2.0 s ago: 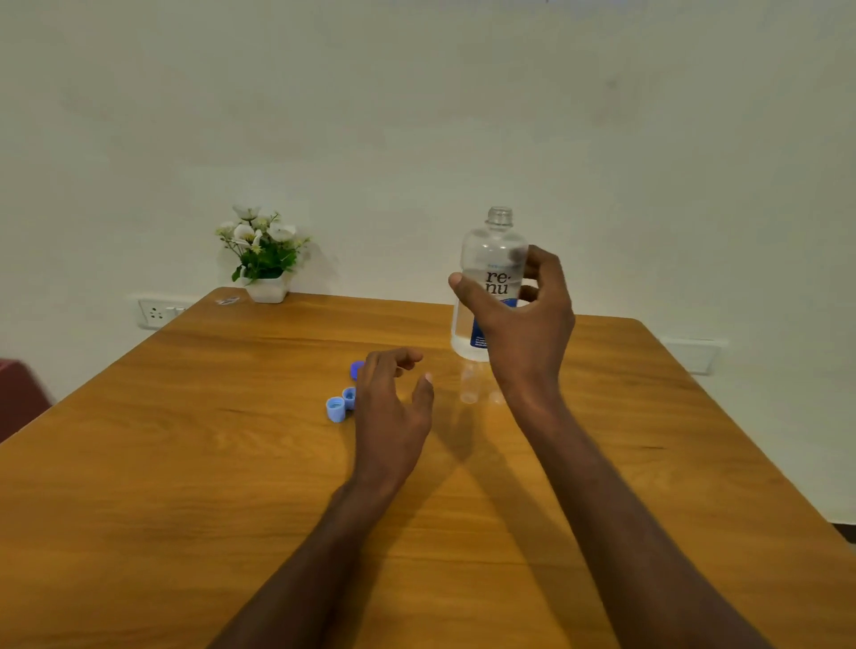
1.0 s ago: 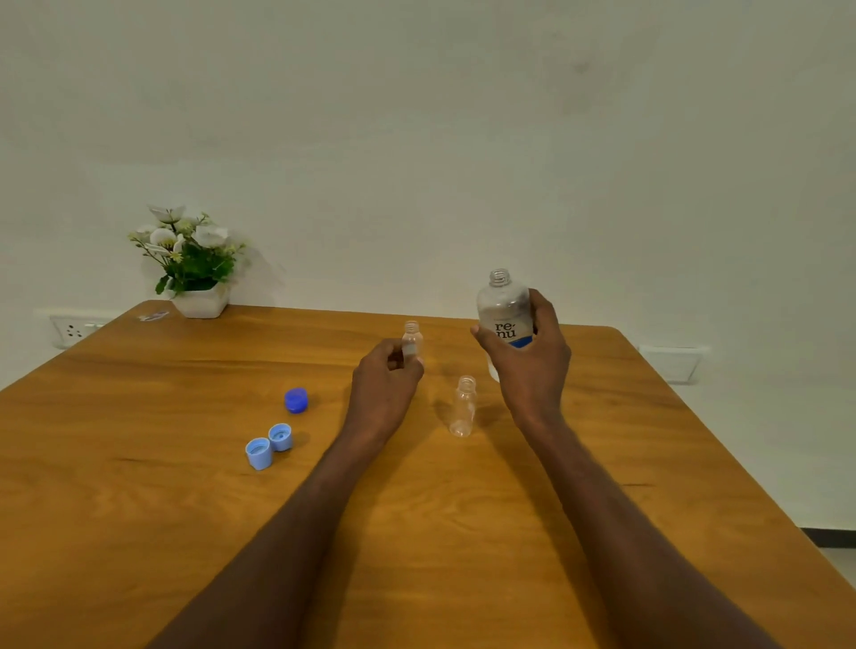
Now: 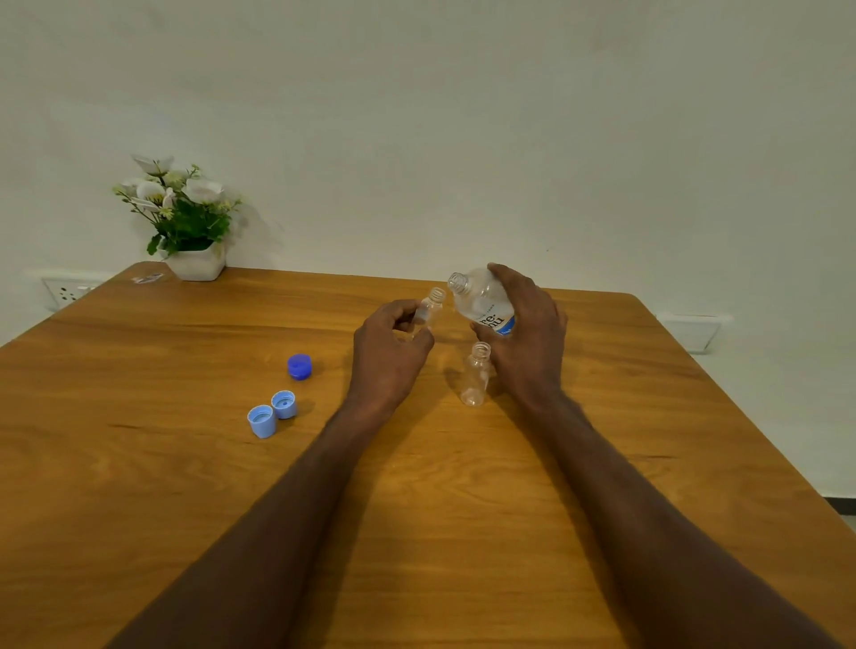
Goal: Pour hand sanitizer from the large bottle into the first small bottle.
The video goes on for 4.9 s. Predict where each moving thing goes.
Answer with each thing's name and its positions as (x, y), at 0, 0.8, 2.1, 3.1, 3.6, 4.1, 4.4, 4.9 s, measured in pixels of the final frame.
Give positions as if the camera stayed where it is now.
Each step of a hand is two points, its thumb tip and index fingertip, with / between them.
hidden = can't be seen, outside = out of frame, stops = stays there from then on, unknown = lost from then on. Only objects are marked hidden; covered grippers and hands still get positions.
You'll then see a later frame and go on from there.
left hand: (426, 326)/(421, 299) (429, 334)/(428, 305) (425, 339)/(427, 314) (427, 342)/(429, 318) stops
right hand: (475, 328)/(495, 271) (479, 330)/(492, 272) (493, 332)/(489, 271) (497, 332)/(488, 272) stops

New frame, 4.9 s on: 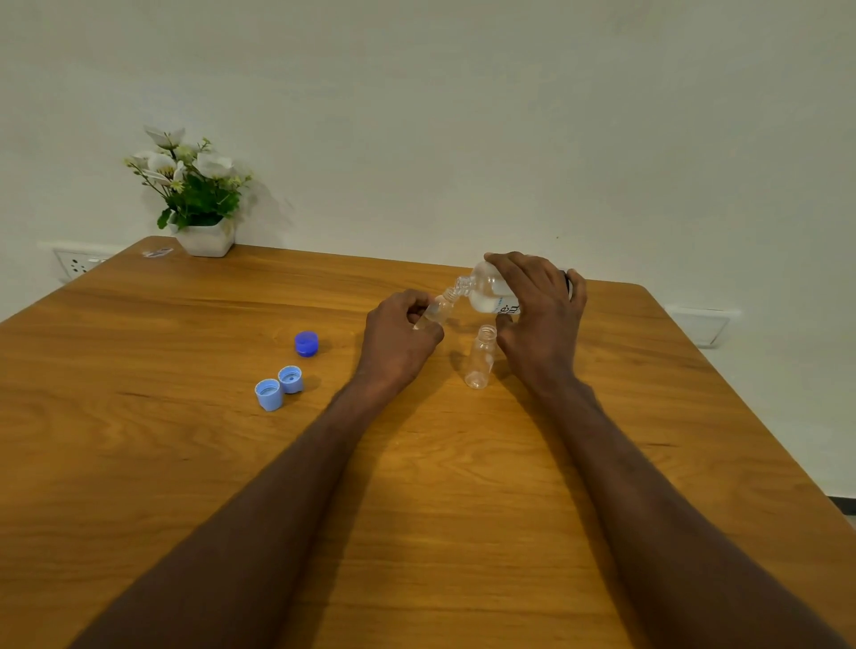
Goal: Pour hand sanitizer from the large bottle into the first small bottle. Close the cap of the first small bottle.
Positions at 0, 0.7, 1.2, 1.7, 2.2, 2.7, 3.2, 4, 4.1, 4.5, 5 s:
small clear bottle: (436, 309) (436, 311) (436, 310) (437, 310) (438, 310) (443, 309) (444, 309) (440, 310) (437, 311) (377, 331) (239, 353)
left hand: (436, 324)/(439, 303) (436, 322)/(438, 302) (436, 322)/(437, 302) (437, 324)/(436, 302) (436, 324)/(437, 304) (447, 319)/(441, 300) (447, 318)/(440, 298) (443, 319)/(438, 300) (443, 321)/(437, 299) (384, 343)/(377, 309) (241, 367)/(242, 329)
right hand: (506, 318)/(496, 256) (506, 320)/(496, 257) (506, 318)/(495, 256) (507, 319)/(495, 257) (504, 319)/(495, 256) (486, 313)/(501, 249) (486, 289)/(533, 251) (557, 268)/(587, 244) (559, 266)/(581, 243) (486, 290)/(483, 266) (304, 382)/(288, 345)

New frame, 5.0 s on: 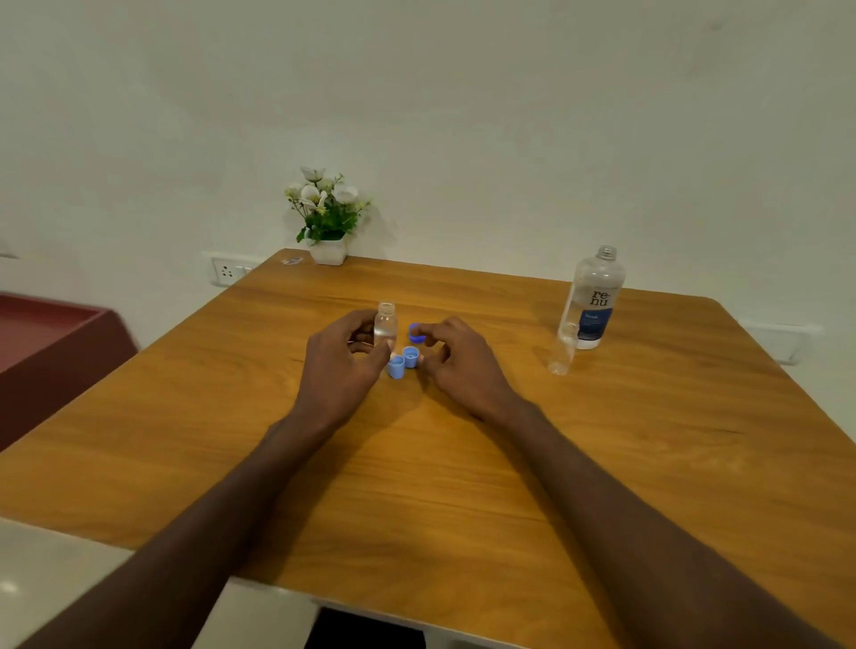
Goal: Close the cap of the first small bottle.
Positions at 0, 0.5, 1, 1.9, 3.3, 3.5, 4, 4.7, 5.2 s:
small clear bottle: (385, 331) (399, 310) (432, 304) (447, 324) stops
light blue cap: (411, 357) (458, 310) (498, 281) (460, 293) (455, 298) stops
left hand: (387, 340)/(387, 313) (400, 317)/(399, 295) (435, 311)/(432, 289) (452, 330)/(450, 308) stops
right hand: (422, 359)/(410, 330) (450, 312)/(461, 312) (491, 287)/(496, 263) (462, 301)/(464, 274) (451, 301)/(461, 285) (449, 301)/(465, 282) (448, 306)/(461, 288) (445, 311)/(458, 295) (445, 314)/(458, 295)

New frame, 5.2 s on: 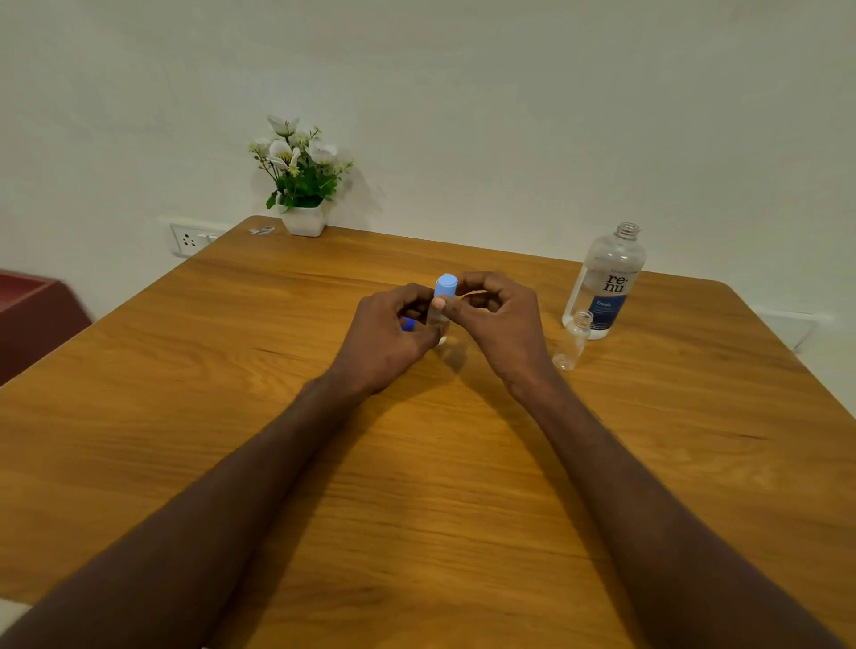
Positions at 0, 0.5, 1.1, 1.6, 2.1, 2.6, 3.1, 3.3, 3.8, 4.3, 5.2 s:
left hand: (443, 320)/(443, 296) (444, 317)/(442, 296) (444, 321)/(444, 299) (444, 320)/(443, 299) (442, 322)/(442, 299) (441, 321)/(441, 301) (439, 323)/(439, 301) (438, 325)/(439, 302) (438, 324)/(441, 303) (441, 324)/(446, 310) (444, 332)/(448, 330)
right hand: (439, 299)/(454, 277) (439, 300)/(456, 273) (441, 299)/(457, 276) (440, 300)/(454, 275) (441, 299)/(454, 273) (439, 302)/(451, 275) (439, 306)/(454, 275) (439, 305)/(456, 276) (437, 307)/(454, 278) (435, 306)/(448, 287) (440, 296)/(424, 289)

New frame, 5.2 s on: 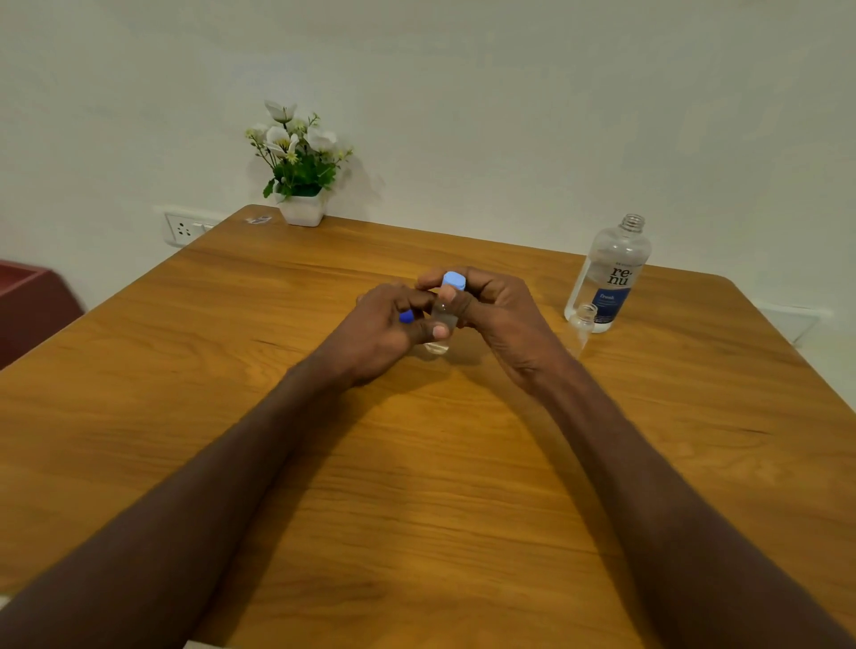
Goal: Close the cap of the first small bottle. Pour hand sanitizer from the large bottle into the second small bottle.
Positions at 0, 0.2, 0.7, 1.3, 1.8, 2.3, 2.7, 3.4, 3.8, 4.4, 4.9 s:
large clear Renu bottle: (610, 276) (610, 276) (610, 276) (610, 276) (610, 276) (610, 276) (610, 276) (620, 280) (608, 274) (602, 283) (593, 286)
small clear bottle: (578, 332) (578, 332) (578, 332) (578, 332) (578, 332) (578, 332) (578, 333) (551, 305) (543, 297) (531, 295) (530, 298)
left hand: (446, 324)/(450, 323) (449, 320)/(454, 316) (441, 303)/(444, 292) (433, 309)/(428, 281) (438, 323)/(426, 282) (535, 328)/(530, 294) (604, 356)/(583, 305) (567, 320)/(553, 295) (562, 319)/(539, 290) (555, 308)/(525, 289) (558, 316)/(525, 290)
right hand: (443, 288)/(426, 280) (449, 279)/(432, 282) (442, 279)/(435, 275) (419, 291)/(445, 261) (433, 296)/(451, 260) (692, 255)/(739, 226) (611, 287)/(650, 254) (595, 278)/(640, 245) (574, 288)/(624, 243) (578, 308)/(614, 247) (576, 313)/(596, 250)

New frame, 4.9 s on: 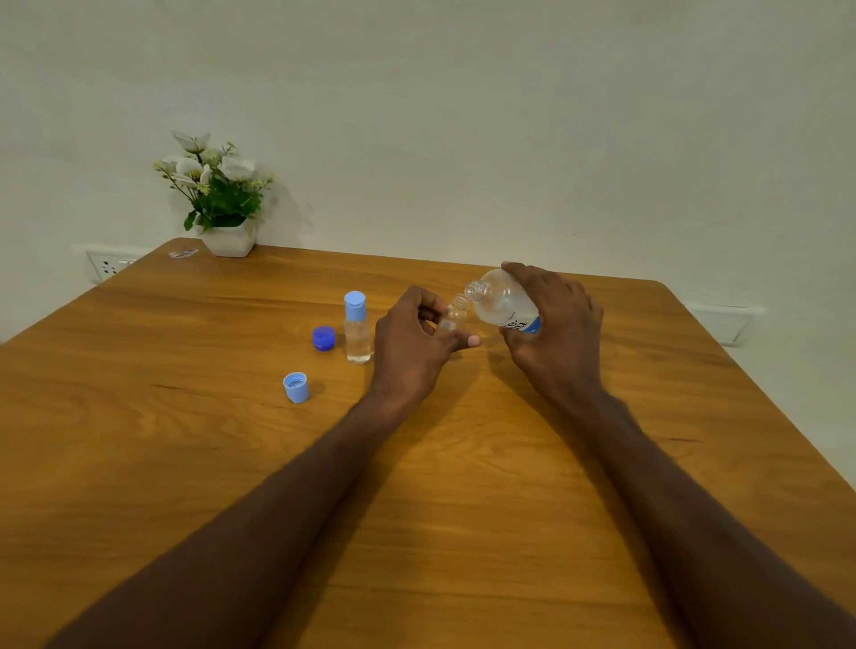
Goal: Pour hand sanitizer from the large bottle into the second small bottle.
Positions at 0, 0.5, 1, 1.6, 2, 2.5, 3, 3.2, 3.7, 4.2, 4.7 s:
right hand: (501, 330)/(514, 265) (508, 330)/(513, 264) (514, 329)/(513, 264) (520, 329)/(511, 264) stops

